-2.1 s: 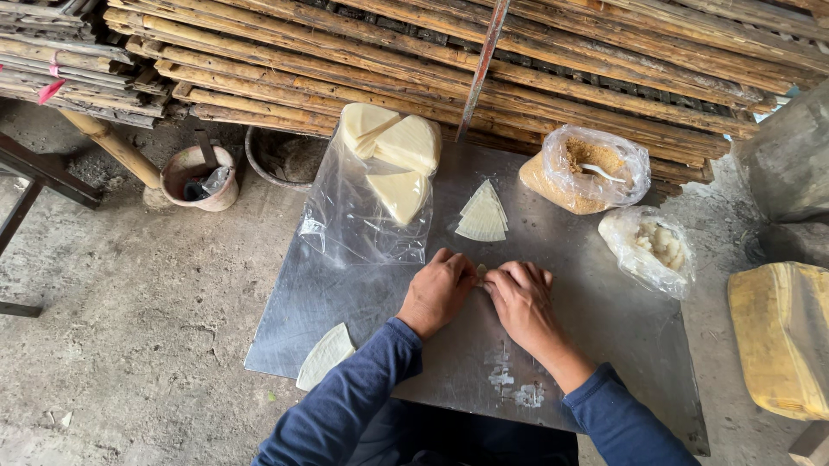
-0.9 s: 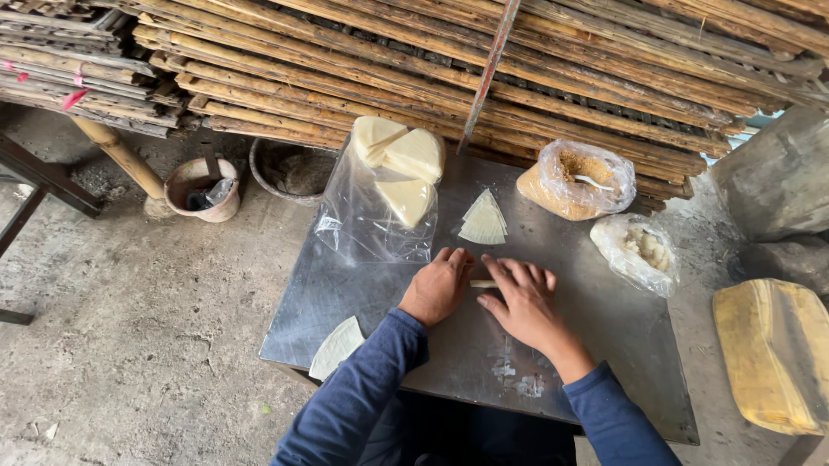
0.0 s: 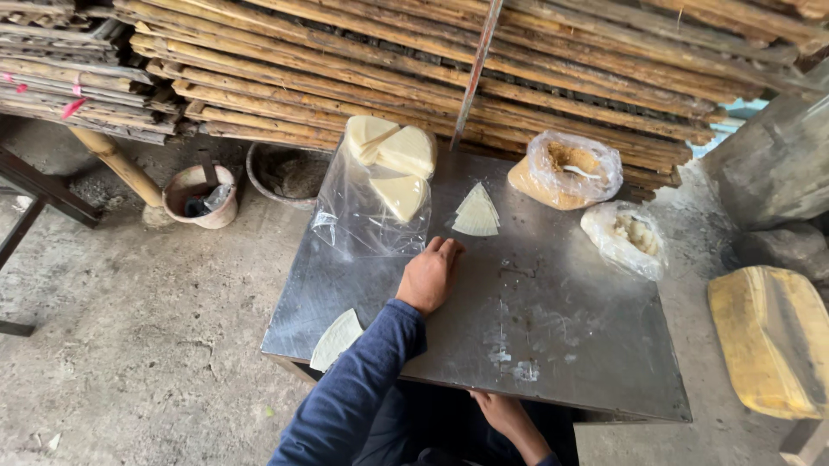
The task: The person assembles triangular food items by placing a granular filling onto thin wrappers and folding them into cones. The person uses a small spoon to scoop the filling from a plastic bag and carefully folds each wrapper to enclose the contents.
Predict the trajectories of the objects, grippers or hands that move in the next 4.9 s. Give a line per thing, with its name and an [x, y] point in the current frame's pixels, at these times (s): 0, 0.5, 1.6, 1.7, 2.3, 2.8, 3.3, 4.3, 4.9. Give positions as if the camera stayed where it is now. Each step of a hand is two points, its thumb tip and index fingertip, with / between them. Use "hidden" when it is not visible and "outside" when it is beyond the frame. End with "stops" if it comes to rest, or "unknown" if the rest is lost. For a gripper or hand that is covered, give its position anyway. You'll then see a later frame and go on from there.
thin triangular pastry wrapper: [477, 215] [477, 215] [519, 204] [527, 206] [487, 270] [499, 282] [509, 277] [479, 290] [479, 290]
left hand: [459, 255]/[459, 249] [453, 252]/[453, 243] [460, 254]/[460, 245] [461, 253]/[463, 243] [466, 260]/[466, 259] [469, 270]/[459, 267] [503, 312]/[509, 294] [465, 297]/[464, 278] [469, 298]/[470, 284]
right hand: [468, 391]/[469, 384] [483, 388]/[471, 376] [538, 201]/[536, 202] [547, 208]/[548, 207] [488, 296]/[490, 290] [525, 270]/[520, 259] [541, 267]/[540, 259] [588, 205]/[594, 186] [608, 181]/[601, 176]

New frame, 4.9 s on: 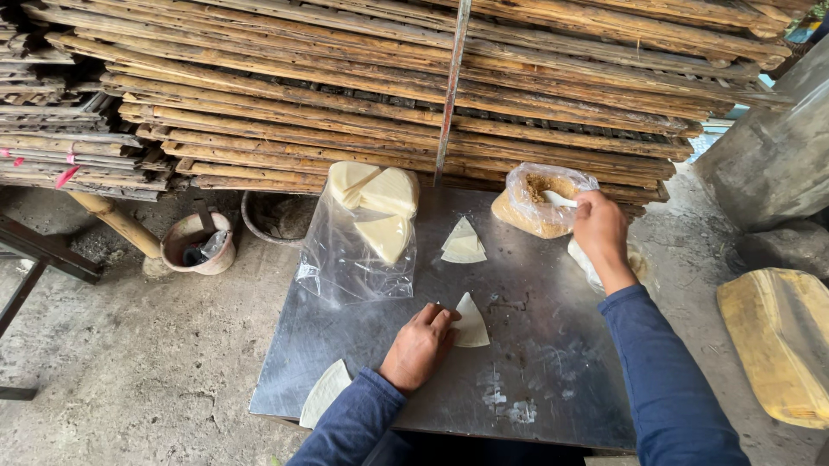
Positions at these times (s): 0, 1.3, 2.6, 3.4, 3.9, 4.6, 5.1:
white plastic spoon: [561, 199] [486, 320] [577, 192] [562, 197] stops
left hand: [454, 332]/[454, 319] [445, 330]/[437, 315] [441, 323]/[440, 311] [450, 328]/[447, 318] [453, 325]/[451, 315] stops
right hand: [585, 203]/[578, 199] [518, 324]/[510, 317] [606, 216]/[596, 209] [484, 341]/[486, 336] [486, 343]/[485, 333] [487, 330]/[481, 321] [470, 331]/[470, 322]

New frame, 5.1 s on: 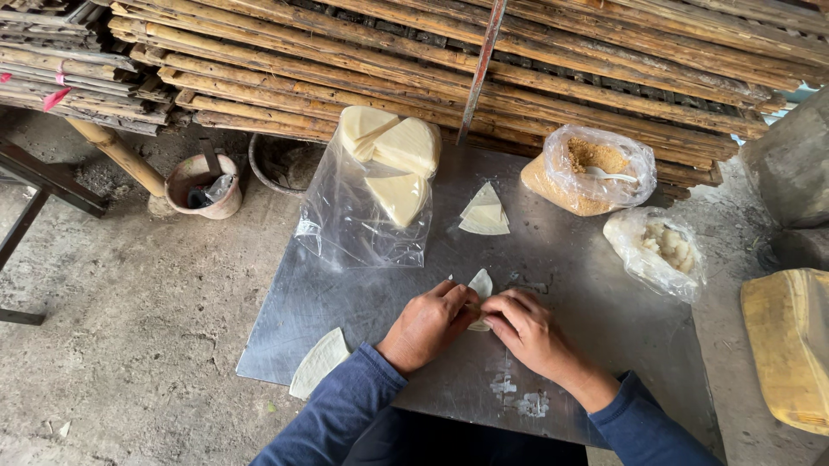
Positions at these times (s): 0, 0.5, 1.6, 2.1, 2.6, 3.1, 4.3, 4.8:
left hand: [472, 315]/[473, 301] [474, 318]/[472, 308] [468, 311]/[475, 297] [477, 298]/[478, 289] [477, 305]/[477, 295] [478, 303]/[476, 295] [478, 296]/[476, 291] [480, 293]/[475, 286]

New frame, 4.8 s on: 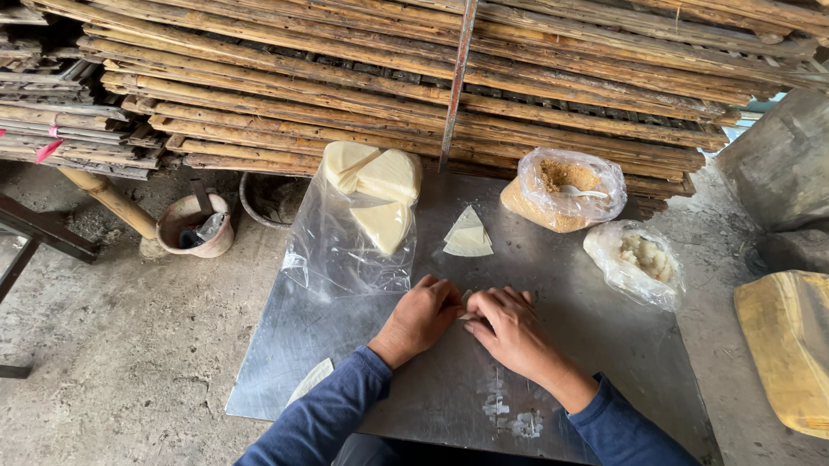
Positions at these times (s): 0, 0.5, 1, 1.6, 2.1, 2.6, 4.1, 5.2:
thin triangular pastry wrapper: [468, 311] [467, 307] [470, 302] [468, 291] [470, 284] [481, 283] hidden hidden
left hand: [461, 310]/[455, 303] [460, 310]/[457, 302] [461, 308]/[457, 298] [454, 299]/[461, 286] [456, 288]/[453, 282] [454, 283]/[453, 278] [440, 263]/[438, 258] [463, 239]/[459, 238]
right hand: [471, 322]/[474, 311] [471, 314]/[472, 306] [478, 308]/[473, 294] [486, 307]/[473, 283] [476, 298]/[473, 274] [489, 288]/[490, 281] [462, 426]/[457, 430] [477, 248]/[476, 238]

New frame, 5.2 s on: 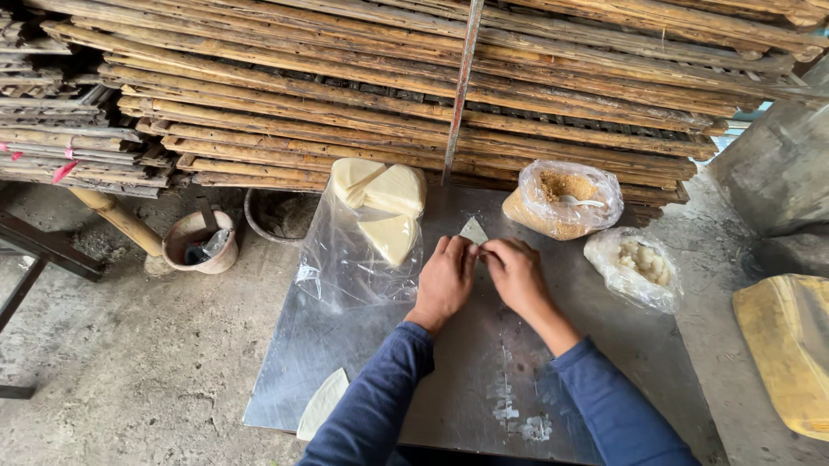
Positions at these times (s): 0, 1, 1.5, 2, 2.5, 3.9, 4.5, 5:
white plastic spoon: [580, 202] [580, 202] [580, 202] [580, 202] [587, 202] [560, 220] [490, 301] [483, 308]
thin triangular pastry wrapper: [473, 234] [509, 243] [474, 291] [473, 305] stops
left hand: [473, 248]/[468, 247] [452, 232]/[460, 251] [460, 256]/[454, 271] [462, 260]/[453, 272] [464, 270]/[451, 277] [452, 306]/[445, 302] stops
right hand: [485, 257]/[484, 247] [507, 255]/[508, 247] [474, 321]/[467, 311] [486, 302]/[481, 286] [594, 217]/[607, 199] [590, 235]/[587, 232] [522, 304]/[517, 299] [524, 321]/[515, 308]

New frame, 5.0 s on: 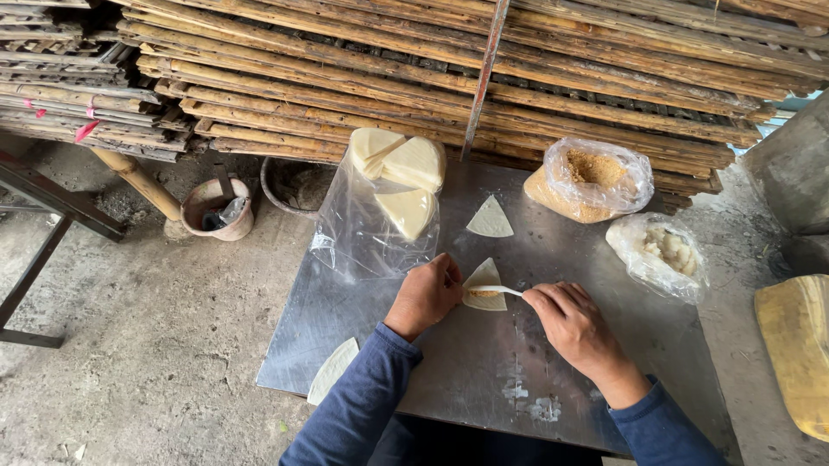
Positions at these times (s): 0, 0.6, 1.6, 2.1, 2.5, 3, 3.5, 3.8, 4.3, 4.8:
white plastic spoon: [496, 290] [515, 267] [594, 180] stops
left hand: [460, 292]/[455, 278] [459, 289]/[455, 278] [466, 291]/[466, 277] [477, 298]/[478, 288] [481, 292]/[482, 278] [488, 301]/[488, 281] [492, 304]/[491, 296] [491, 319]/[491, 299] [491, 314]/[494, 298] [491, 292]/[487, 286]
right hand: [537, 305]/[529, 291] [552, 285]/[554, 279] [502, 313]/[499, 308] [517, 313]/[516, 306] [522, 303]/[515, 298] [506, 305]/[511, 296] [504, 314]/[503, 303] [506, 309]/[505, 300] [508, 306]/[507, 297] [507, 298]/[506, 294]

